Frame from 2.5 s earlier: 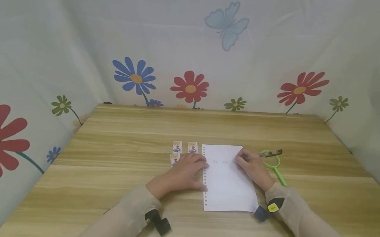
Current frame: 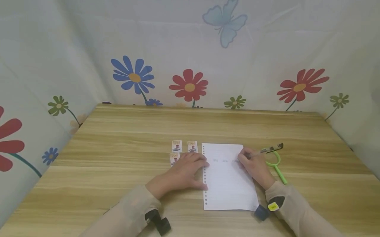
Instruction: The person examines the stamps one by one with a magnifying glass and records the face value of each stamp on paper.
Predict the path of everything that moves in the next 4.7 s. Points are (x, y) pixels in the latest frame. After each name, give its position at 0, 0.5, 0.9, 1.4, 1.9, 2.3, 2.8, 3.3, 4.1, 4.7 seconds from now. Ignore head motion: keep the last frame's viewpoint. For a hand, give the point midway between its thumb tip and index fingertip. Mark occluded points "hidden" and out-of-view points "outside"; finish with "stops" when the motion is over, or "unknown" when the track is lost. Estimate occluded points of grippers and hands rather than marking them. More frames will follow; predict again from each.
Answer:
black and clear pen: (260, 153) (261, 152) (262, 152) (263, 152) (263, 151) (262, 150) (265, 150) (267, 149) (267, 151) (256, 162)
right hand: (235, 157) (237, 157) (237, 157) (238, 157) (237, 157) (239, 157) (239, 154) (239, 150) (240, 149) (249, 149)

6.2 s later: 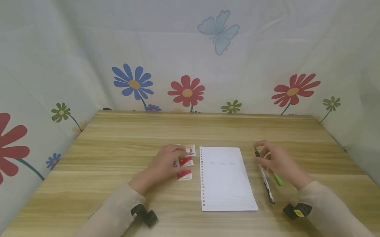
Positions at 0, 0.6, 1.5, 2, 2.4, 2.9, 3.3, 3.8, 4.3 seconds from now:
black and clear pen: (265, 176) (259, 185) (254, 187) stops
green magnifying glass: (271, 170) (271, 170) (271, 170) (271, 170) (271, 170) (271, 167) (271, 167) (273, 164) (264, 147)
right hand: (249, 153) (243, 162) (243, 165) (254, 163) (267, 169) (270, 177) (270, 177) (273, 175) (265, 159)

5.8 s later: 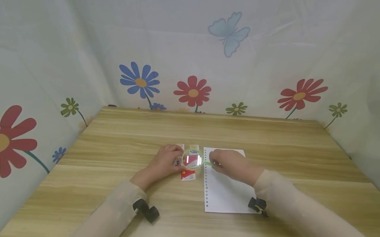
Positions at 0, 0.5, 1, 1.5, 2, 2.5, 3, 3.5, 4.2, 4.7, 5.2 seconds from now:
green magnifying glass: (202, 163) (201, 165) (200, 165) (203, 162) (220, 154) (237, 152) (257, 158) (266, 166) (269, 170) stops
left hand: (182, 161) (181, 160) (181, 160) (182, 159) (191, 160) (200, 167) (205, 174) stops
right hand: (209, 165) (207, 166) (207, 165) (210, 164) (223, 161) (238, 162) (255, 168) (264, 176) (266, 179) (266, 174) (256, 168)

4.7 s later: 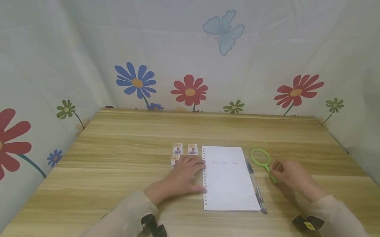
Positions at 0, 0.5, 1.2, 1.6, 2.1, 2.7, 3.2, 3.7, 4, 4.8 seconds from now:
black and clear pen: (256, 186) (256, 186) (256, 186) (258, 186) (257, 181) (241, 168) (232, 154) (237, 140) (253, 147) (244, 162)
right hand: (265, 171) (254, 166) (242, 170) (242, 170) (243, 162) (241, 157) (231, 158) (228, 155) (227, 155) (213, 162)

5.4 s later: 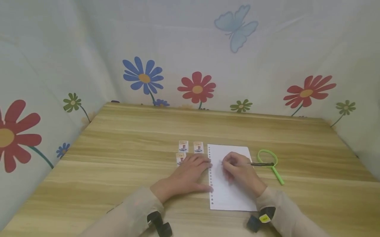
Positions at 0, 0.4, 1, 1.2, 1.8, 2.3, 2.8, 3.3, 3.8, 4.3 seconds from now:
right hand: (217, 163) (220, 162) (223, 162) (223, 162) (224, 164) stops

